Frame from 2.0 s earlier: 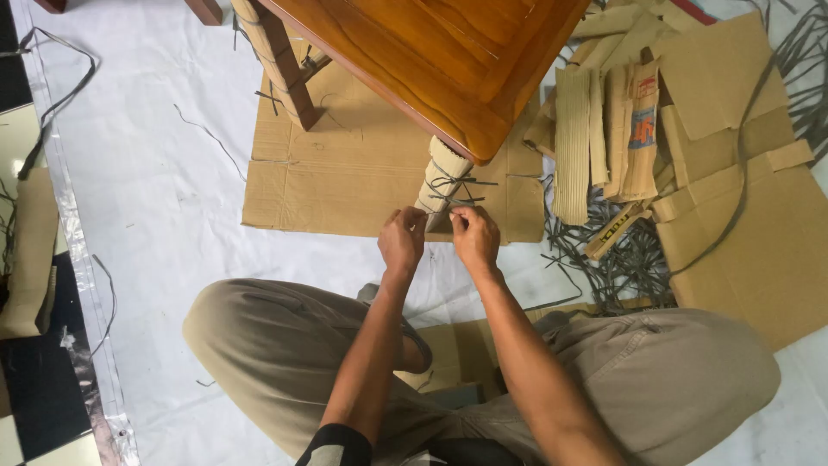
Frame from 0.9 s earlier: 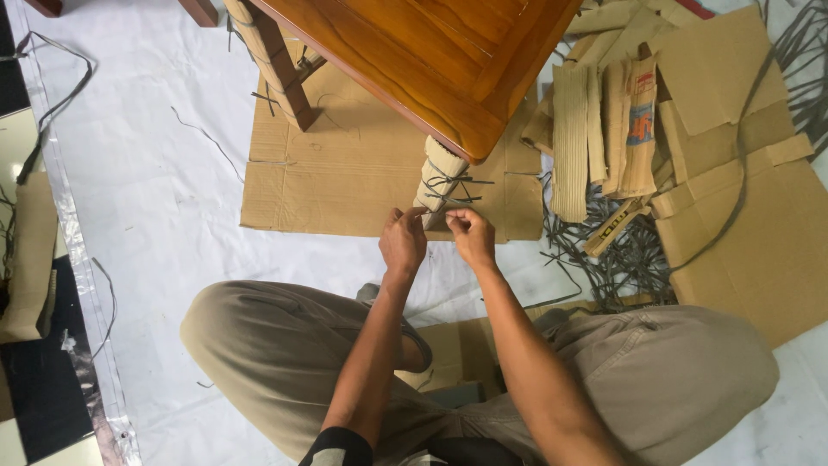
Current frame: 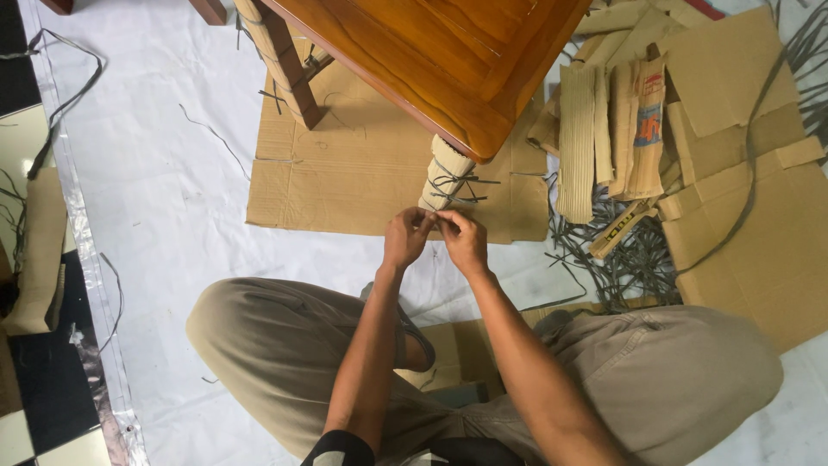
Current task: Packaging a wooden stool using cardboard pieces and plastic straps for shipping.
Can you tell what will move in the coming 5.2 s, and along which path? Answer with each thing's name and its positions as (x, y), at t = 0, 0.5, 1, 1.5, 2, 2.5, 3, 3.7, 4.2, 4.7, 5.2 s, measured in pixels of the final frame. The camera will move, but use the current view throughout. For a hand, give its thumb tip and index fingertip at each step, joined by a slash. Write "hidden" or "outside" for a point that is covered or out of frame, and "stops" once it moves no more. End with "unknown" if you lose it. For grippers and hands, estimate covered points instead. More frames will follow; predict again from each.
left hand: (434, 218)/(432, 220) (435, 217)/(433, 221) (432, 218)/(433, 219) (433, 218)/(432, 220) (432, 224)/(434, 220) (431, 223)/(432, 214) (432, 221)/(433, 213) (433, 219)/(433, 217) (424, 210)/(425, 211) (421, 208)/(424, 212) (424, 220)/(424, 221)
right hand: (439, 221)/(434, 215) (439, 223)/(438, 220) (440, 218)/(444, 217) (440, 225)/(435, 217) (438, 224)/(437, 218) (436, 219)/(438, 214) (437, 222)/(439, 218) (436, 222)/(438, 217) (444, 218)/(452, 211) (455, 215)/(463, 211) (441, 234)/(446, 226)

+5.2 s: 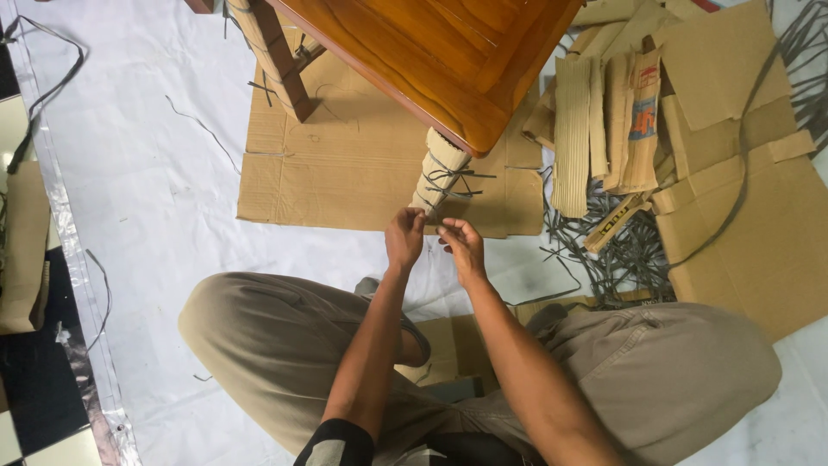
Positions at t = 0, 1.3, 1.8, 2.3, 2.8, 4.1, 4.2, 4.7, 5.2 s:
short dark plastic strap: hidden (496, 296) (499, 297) (487, 249) (456, 262) (451, 269) (452, 271) (457, 272) (437, 230)
left hand: (422, 215)/(422, 216) (484, 279)/(482, 277) (485, 282)/(485, 279) (493, 252)/(488, 254) (453, 237)/(455, 241) (425, 202)/(431, 204) (429, 200)/(436, 205) (431, 204)/(435, 206) (417, 223)/(415, 223)
right hand: (439, 229)/(444, 221) (545, 271)/(546, 267) (576, 287)/(576, 279) (501, 261)/(493, 254) (462, 252)/(467, 243) (455, 227)/(457, 225) (453, 228)/(456, 227) (461, 231)/(460, 231) (455, 227)/(458, 228)

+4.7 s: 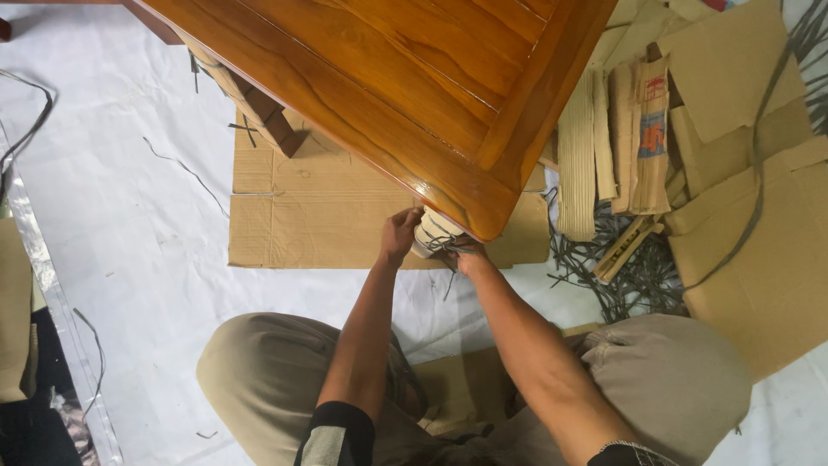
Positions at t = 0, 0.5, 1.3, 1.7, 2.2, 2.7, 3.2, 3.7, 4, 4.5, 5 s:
short dark plastic strap: (452, 274) (428, 234) stops
left hand: (419, 209)/(424, 210) (407, 230)/(405, 229) (426, 230)/(423, 234) (428, 233)/(426, 235) (424, 243)/(421, 238) (420, 237)/(416, 242) (403, 226)/(417, 229) (416, 232)/(421, 229) (416, 236)/(420, 231) (411, 237)/(411, 233) (406, 235)/(405, 234)
right hand: (454, 231)/(453, 232) (445, 230)/(449, 231) (426, 244)/(427, 243) (425, 251)/(427, 242) (430, 247)/(425, 236) (431, 245)/(422, 240) (426, 240)/(426, 237) (428, 237)/(427, 233) (429, 242)/(422, 237) (436, 238)/(433, 232) (444, 236)/(442, 231)

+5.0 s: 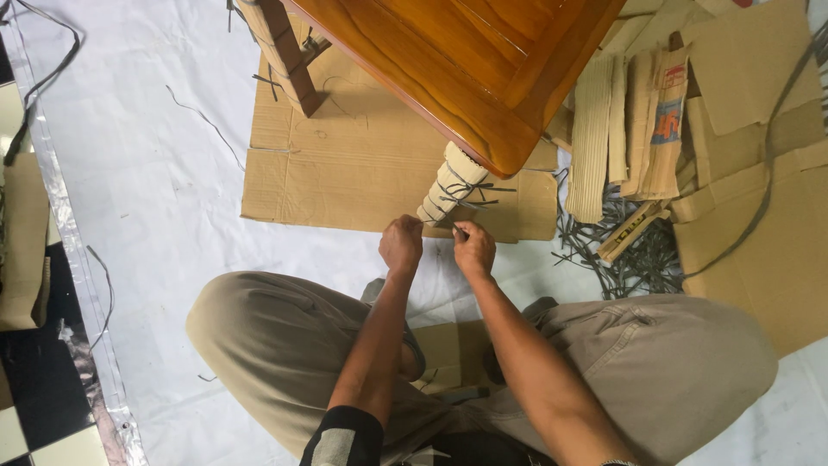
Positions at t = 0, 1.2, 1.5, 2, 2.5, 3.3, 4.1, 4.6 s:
left hand: (419, 228)/(418, 227) (437, 237)/(438, 234) (432, 218)/(431, 224) (434, 226)/(431, 227) (434, 227)/(433, 228) (433, 227)/(434, 220) (429, 225)/(429, 220) (427, 221)/(428, 218)
right hand: (456, 232)/(455, 227) (441, 233)/(435, 221) (439, 231)/(437, 224) (438, 227)/(436, 226) (439, 228)/(441, 223) (437, 227)/(437, 221) (440, 232)/(445, 229) (443, 236)/(447, 236)

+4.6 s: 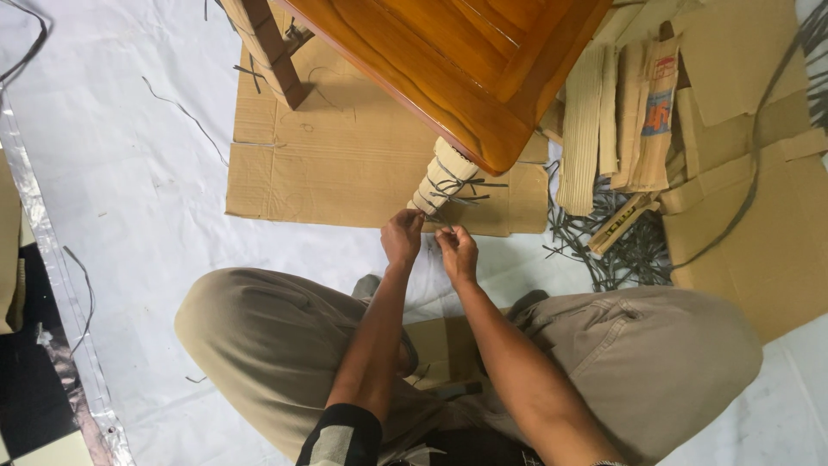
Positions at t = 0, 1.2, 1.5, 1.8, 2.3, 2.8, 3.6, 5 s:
varnished wooden stool: (437, 60) (437, 60) (437, 60) (437, 60) outside outside outside outside
left hand: (421, 217)/(421, 214) (405, 206)/(405, 203) (366, 123)/(368, 119) outside outside outside outside (367, 78)/(327, 70)
right hand: (437, 232)/(441, 232) (442, 253)/(441, 250) (497, 199)/(498, 201) (595, 86)/(575, 85) (547, 74)/(582, 42) (538, 73)/(581, 49) (518, 72)/(572, 51) (593, 5)/outside

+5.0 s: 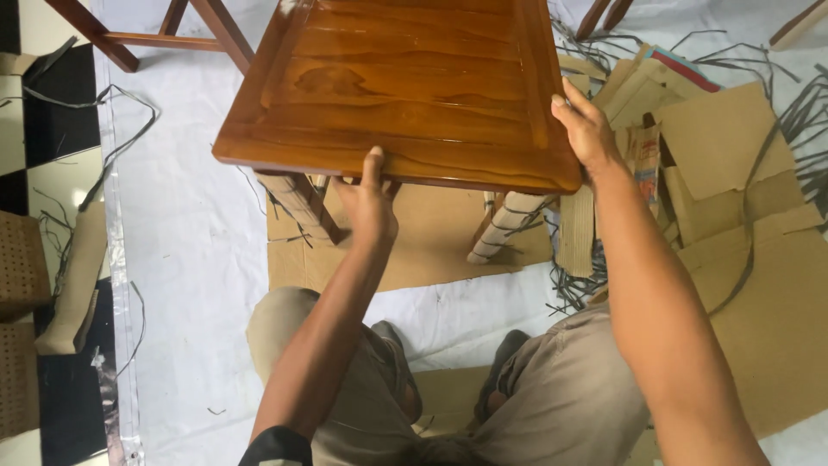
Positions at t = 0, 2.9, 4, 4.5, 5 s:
varnished wooden stool: (401, 97) (381, 101) stops
large folded cardboard sheet: (763, 317) (799, 318) outside outside outside
left hand: (375, 156)/(347, 149) (619, 443)/(586, 437) (587, 429)/(591, 410) (701, 376)/(708, 361) (659, 321)/(671, 269)
right hand: (557, 104)/(562, 81) (732, 373)/(742, 373) (819, 422)/(814, 406) (820, 428)/outside (615, 446)/(638, 446)

